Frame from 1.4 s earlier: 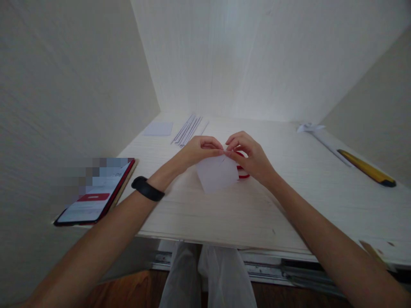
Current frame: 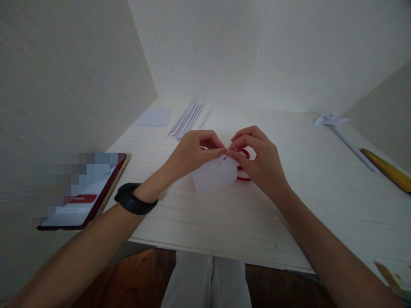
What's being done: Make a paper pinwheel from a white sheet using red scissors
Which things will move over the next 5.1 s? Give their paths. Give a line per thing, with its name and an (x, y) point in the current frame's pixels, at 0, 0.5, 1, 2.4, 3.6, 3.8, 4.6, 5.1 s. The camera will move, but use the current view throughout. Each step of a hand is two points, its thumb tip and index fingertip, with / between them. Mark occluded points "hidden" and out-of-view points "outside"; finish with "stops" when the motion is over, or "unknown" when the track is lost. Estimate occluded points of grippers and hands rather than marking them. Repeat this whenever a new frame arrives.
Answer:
white paper square with diagonal slits: (214, 174) (214, 174) (215, 175) (216, 173) (218, 177) (219, 177) stops
left hand: (227, 150)/(222, 152) (227, 152)/(222, 154) (230, 153)/(223, 155) (230, 153)/(225, 154) (233, 154)/(229, 155) (237, 155)/(229, 155) (236, 156)/(230, 156) (238, 153)/(228, 156)

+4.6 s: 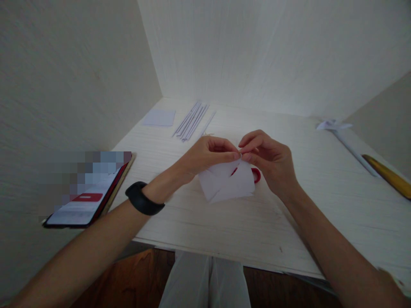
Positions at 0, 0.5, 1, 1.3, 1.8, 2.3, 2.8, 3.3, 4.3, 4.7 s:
white paper square with diagonal slits: (227, 178) (229, 179) (230, 181) (231, 179) (230, 176) (233, 180) (232, 183) (232, 186) (232, 184) (227, 172)
left hand: (244, 159)/(238, 158) (246, 156)/(235, 158) (244, 155)/(237, 157) (242, 156)/(236, 156) (240, 154)/(236, 155) (244, 153)/(235, 153) (245, 152)/(235, 154) (250, 155)/(238, 155) (244, 153)/(238, 153) (238, 147)/(234, 148)
right hand: (239, 156)/(243, 156) (238, 153)/(243, 156) (238, 150)/(242, 153) (237, 149)/(241, 154) (239, 149)/(240, 151) (239, 149)/(240, 153) (239, 150)/(241, 153) (238, 153)/(242, 153) (237, 151)/(242, 154) (244, 147)/(244, 149)

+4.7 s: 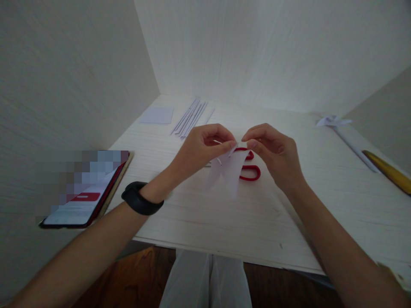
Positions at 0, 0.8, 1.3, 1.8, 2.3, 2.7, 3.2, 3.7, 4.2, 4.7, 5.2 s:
white paper square with diagonal slits: (227, 169) (203, 152) (176, 132) (193, 138) (203, 149) (208, 153) (210, 153) stops
red-handled scissors: (245, 167) (234, 163) (251, 135) (245, 146) stops
left hand: (238, 144)/(233, 145) (221, 124)/(220, 123) (180, 87)/(183, 99) (206, 108)/(203, 106) (221, 118)/(216, 123) (227, 122)/(223, 125) (228, 122)/(227, 124) (231, 123)/(228, 125) (232, 122)/(229, 128) (233, 120)/(231, 130) (234, 120)/(229, 132)
right hand: (244, 143)/(244, 145) (233, 165)/(232, 158) (248, 145)/(257, 133) (228, 150)/(249, 143) (229, 147)/(255, 141) stops

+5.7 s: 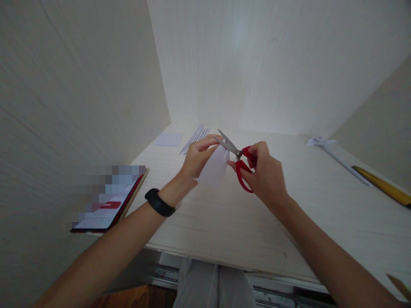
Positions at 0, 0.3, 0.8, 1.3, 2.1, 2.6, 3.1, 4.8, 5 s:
white paper square with diagonal slits: (214, 167) (214, 167) (214, 167) (214, 167) (213, 167) (214, 167) (215, 168) (226, 176) (226, 177)
red-handled scissors: (240, 157) (240, 157) (240, 157) (241, 157) (240, 157) (241, 157) (242, 156) (246, 189) (248, 189)
left hand: (228, 143)/(226, 148) (228, 143)/(226, 147) (230, 141)/(228, 149) (229, 142)/(227, 148) (229, 143)/(227, 149) (230, 143)/(227, 150) (229, 144)/(228, 146) (230, 151)/(225, 153) (230, 153)/(225, 154)
right hand: (231, 158)/(248, 155) (230, 158)/(248, 156) (231, 158)/(249, 155) (231, 157)/(249, 155) (231, 158)/(249, 156) (231, 158)/(249, 156) (230, 159)/(252, 156) (241, 179)/(237, 179) unknown

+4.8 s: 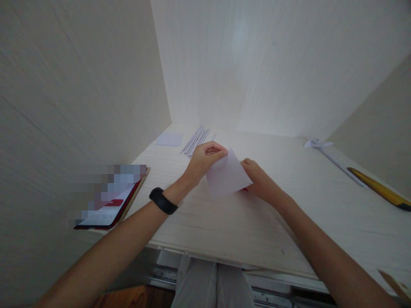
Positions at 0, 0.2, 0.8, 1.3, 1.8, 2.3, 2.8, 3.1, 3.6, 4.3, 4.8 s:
white paper square with diagonal slits: (226, 175) (226, 176) (228, 183) (232, 180) (231, 183) (231, 183) (231, 182) (231, 181) (232, 175) (229, 163) (231, 168)
left hand: (230, 152)/(226, 153) (230, 153)/(226, 154) (233, 160)/(230, 161) (233, 163)/(234, 157) (236, 162)/(233, 161) (233, 158)/(232, 161) (233, 158)/(232, 161) (233, 157)/(232, 161) (237, 163)/(232, 162) (227, 154)/(223, 153) (229, 162)/(231, 153)

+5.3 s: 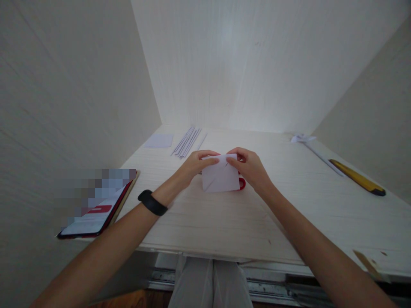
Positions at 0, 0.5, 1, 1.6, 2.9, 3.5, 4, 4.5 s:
white paper square with diagonal slits: (220, 175) (221, 180) (222, 180) (222, 183) stops

